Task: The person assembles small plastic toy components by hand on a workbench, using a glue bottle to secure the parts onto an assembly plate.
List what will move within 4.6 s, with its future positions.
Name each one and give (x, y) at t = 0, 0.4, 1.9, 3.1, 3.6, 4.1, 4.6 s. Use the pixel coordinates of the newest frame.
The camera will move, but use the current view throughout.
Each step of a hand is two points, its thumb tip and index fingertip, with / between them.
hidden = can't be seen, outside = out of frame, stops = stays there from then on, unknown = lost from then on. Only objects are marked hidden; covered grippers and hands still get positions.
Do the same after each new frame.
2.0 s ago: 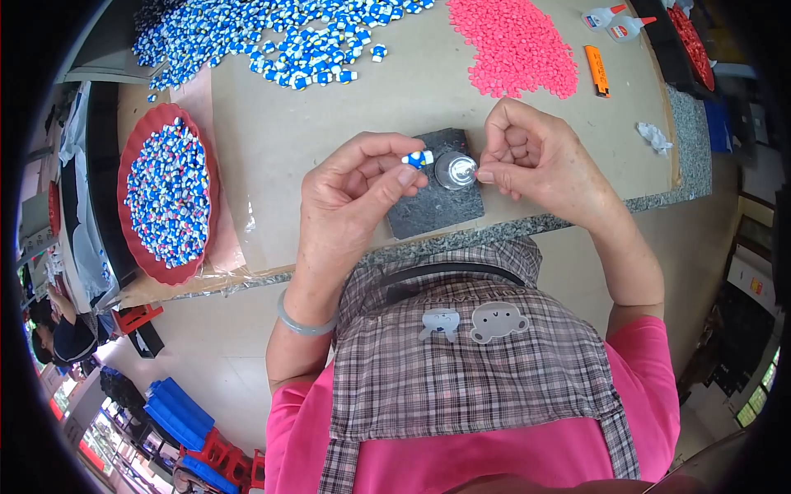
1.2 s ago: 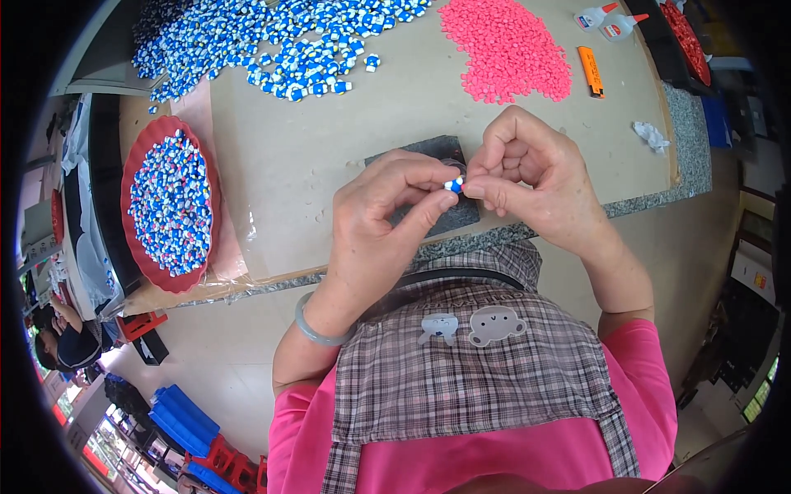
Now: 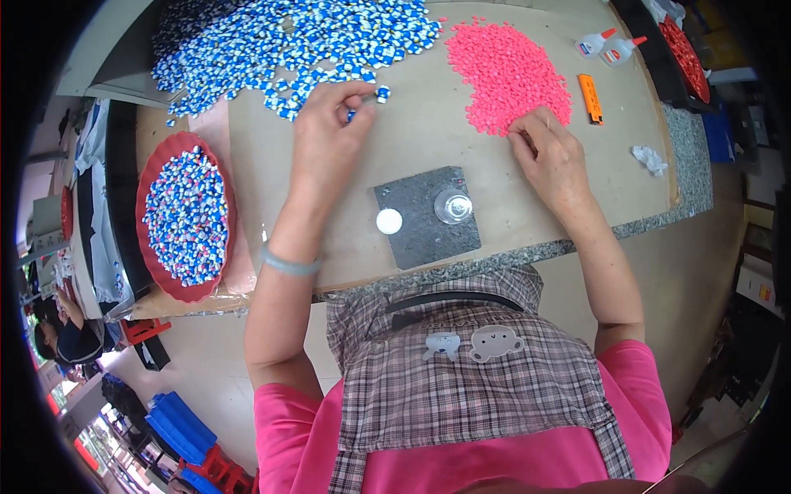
blue and white toy piece: (350, 114) hidden (367, 207) hidden (361, 208) hidden hidden
blue and white toy piece: (382, 94) (385, 91) (397, 194) (457, 217) (372, 181) hidden hidden
tiny pink plastic part: hidden (504, 164) (474, 208) (467, 213) (369, 183) hidden hidden
left hand: (365, 108)/(367, 92) (385, 100)/(383, 83) (395, 198)/(414, 179) (452, 221)/(464, 203) (366, 184)/(382, 173) (319, 129)/(326, 121) (354, 123)/(350, 112)
right hand: (518, 136)/(523, 131) (513, 163)/(510, 160) (479, 208)/(485, 183) (471, 215)/(485, 192) (515, 151)/(521, 144) (513, 144)/(517, 139) (525, 162)/(526, 154)

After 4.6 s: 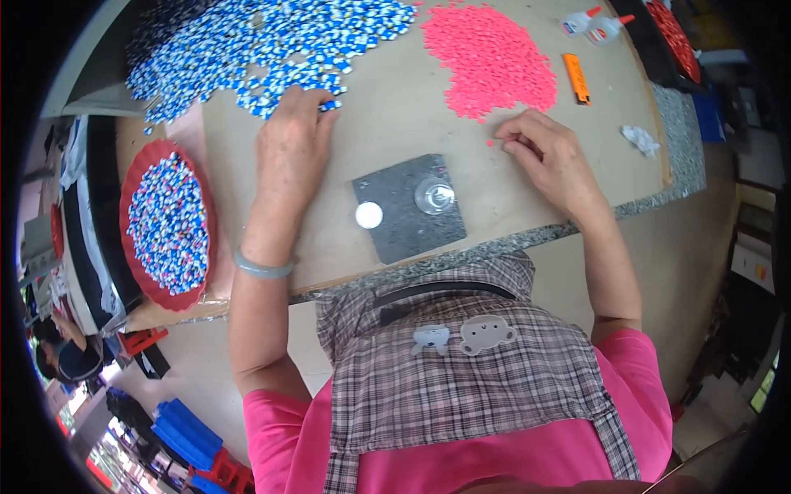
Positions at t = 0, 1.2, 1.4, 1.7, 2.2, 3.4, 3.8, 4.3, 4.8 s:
blue and white toy piece: (329, 105) (376, 182) (384, 183) (390, 185) (431, 197) (298, 176) hidden hidden hidden
blue and white toy piece: hidden hidden hidden hidden hidden (339, 91) (339, 91) (344, 86) (354, 106)
tiny pink plastic part: (491, 143) (476, 178) (464, 194) (459, 197) (450, 205) hidden hidden hidden hidden
left hand: (333, 114)/(328, 103) (372, 185)/(380, 167) (378, 188)/(387, 167) (382, 191)/(392, 167) (425, 206)/(430, 184) (275, 151)/(295, 151) (301, 106)/(311, 99) (344, 95)/(341, 84) (349, 109)/(356, 101)
right hand: (513, 147)/(514, 138) (481, 179)/(488, 171) (470, 190)/(483, 175) (464, 196)/(479, 176) (457, 203)/(481, 180) (497, 127)/(497, 119) (499, 137)/(497, 131) (495, 150)/(491, 146) (485, 166)/(473, 163)

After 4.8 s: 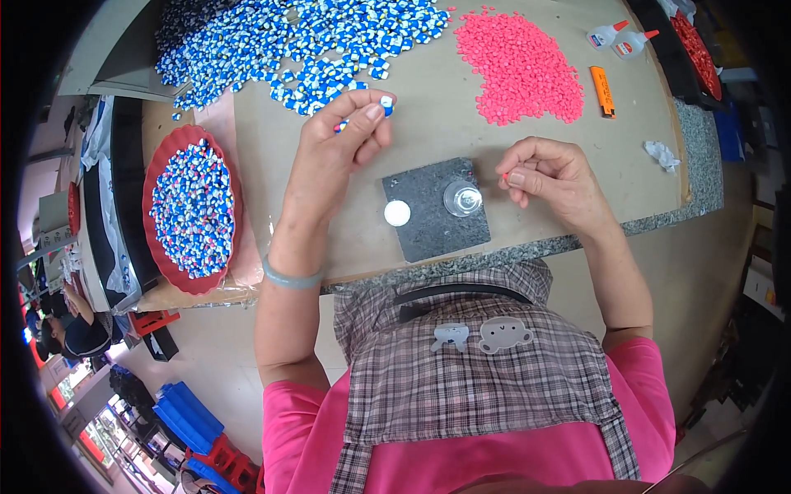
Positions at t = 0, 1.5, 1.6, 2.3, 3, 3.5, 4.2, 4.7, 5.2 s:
blue and white toy piece: (386, 106) (434, 187) (439, 188) (466, 202) (349, 171) hidden hidden hidden hidden
blue and white toy piece: hidden hidden hidden hidden hidden hidden (364, 87) (369, 115) (374, 152)
tiny pink plastic part: (506, 177) (486, 203) (487, 203) (473, 199) hidden hidden hidden hidden hidden
tiny pink plastic part: hidden hidden hidden hidden hidden hidden hidden (503, 181) (484, 204)
left hand: (380, 110)/(387, 102) (427, 193)/(434, 171) (432, 195)/(439, 173) (462, 209)/(466, 190) (330, 161)/(349, 143) (310, 120)/(320, 114) (363, 94)/(360, 78) (363, 112)/(375, 110) (354, 143)/(381, 143)
right hand: (510, 173)/(499, 169) (490, 199)/(509, 182) (491, 198)/(510, 181) (478, 198)/(504, 186) (528, 129)/(529, 122) (520, 139)/(521, 132) (520, 158)/(523, 151) (507, 181)/(515, 168) (487, 204)/(502, 187)

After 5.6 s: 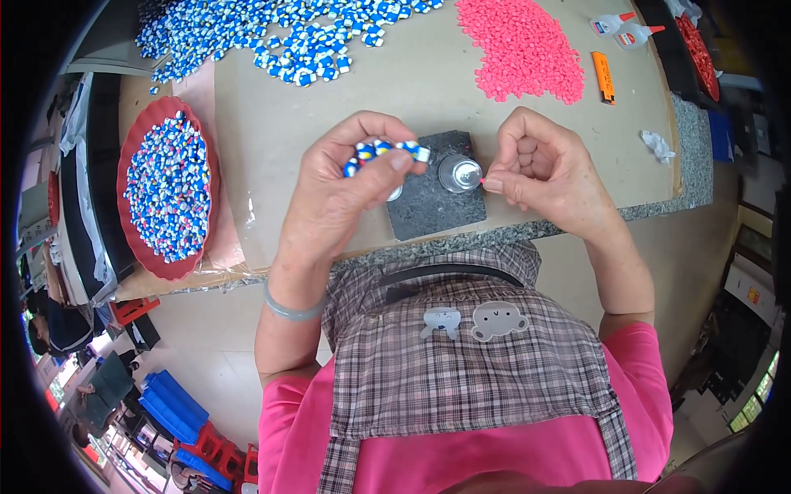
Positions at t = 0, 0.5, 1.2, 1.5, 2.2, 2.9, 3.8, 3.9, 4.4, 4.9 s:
blue and white toy piece: (415, 152) (453, 167) (451, 182) (349, 139) hidden hidden hidden hidden hidden hidden
blue and white toy piece: hidden hidden hidden hidden (342, 65) hidden (373, 99) (374, 110) (270, 175) (350, 180)
tiny pink plastic part: (482, 180) (468, 173) (461, 179) hidden hidden hidden hidden hidden hidden hidden
left hand: (403, 151)/(410, 137) (452, 179)/(447, 158) (450, 192)/(449, 169) (329, 141)/(350, 121) (333, 76)/(330, 66) (361, 70)/(352, 61) (375, 102)/(375, 89) (373, 115)/(375, 102) (273, 178)/(278, 166) (340, 185)/(353, 163)
right hand: (487, 183)/(509, 162) (477, 176)/(501, 157) (476, 177)/(503, 164) (521, 117)/(530, 111) (508, 114)/(509, 111) (517, 115)/(513, 111) (513, 111)/(509, 110) (510, 117)/(506, 115) (513, 131)/(511, 125) (508, 155)/(506, 147)

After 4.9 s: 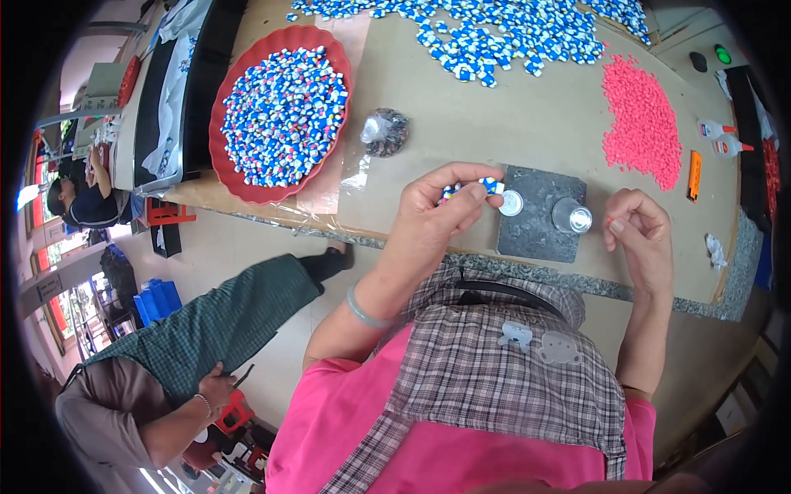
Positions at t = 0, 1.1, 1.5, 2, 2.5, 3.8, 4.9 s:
blue and white toy piece: (491, 186) (550, 209) (565, 215) (571, 219) (567, 208) hidden hidden
tiny pink plastic part: (609, 222) (587, 225) (592, 228) (580, 224) hidden hidden hidden
dark round plastic-wrapped packet: (386, 132) (386, 132) (386, 132) (386, 132) (386, 132) (393, 128) (418, 104)
left hand: (482, 188)/(498, 173) (540, 215)/(550, 200) (554, 222)/(566, 205) (561, 224)/(570, 206) (563, 214)/(572, 198) (372, 136)/(394, 111) (383, 101)/(437, 86)
right hand: (614, 219)/(615, 212) (593, 227)/(611, 219) (597, 228)/(620, 219) (585, 226)/(609, 220) (583, 215)/(603, 216) (624, 217)/(632, 221) (622, 216)/(629, 220)

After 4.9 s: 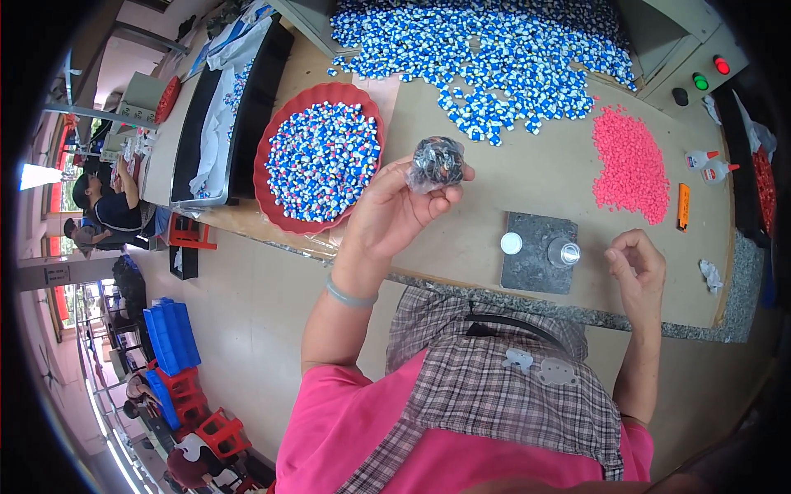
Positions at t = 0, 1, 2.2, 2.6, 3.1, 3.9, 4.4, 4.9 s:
dark round plastic-wrapped packet: (436, 163) (303, 70) (280, 64) (540, 351) (557, 382) (569, 405) hidden hidden
left hand: (409, 159)/(451, 148) (297, 65)/(303, 58) (282, 57)/(288, 53) (532, 341)/(583, 335) (494, 378)/(521, 363) (471, 344)/(489, 337) (460, 330)/(475, 324) (462, 331)/(475, 326)
right hand: (609, 250)/(616, 253) (622, 235)/(628, 241) (620, 275)/(626, 278) (590, 330)/(547, 317) (576, 378)/(575, 375) (567, 391)/(568, 388) (560, 384)/(559, 368) (541, 387)/(555, 371)

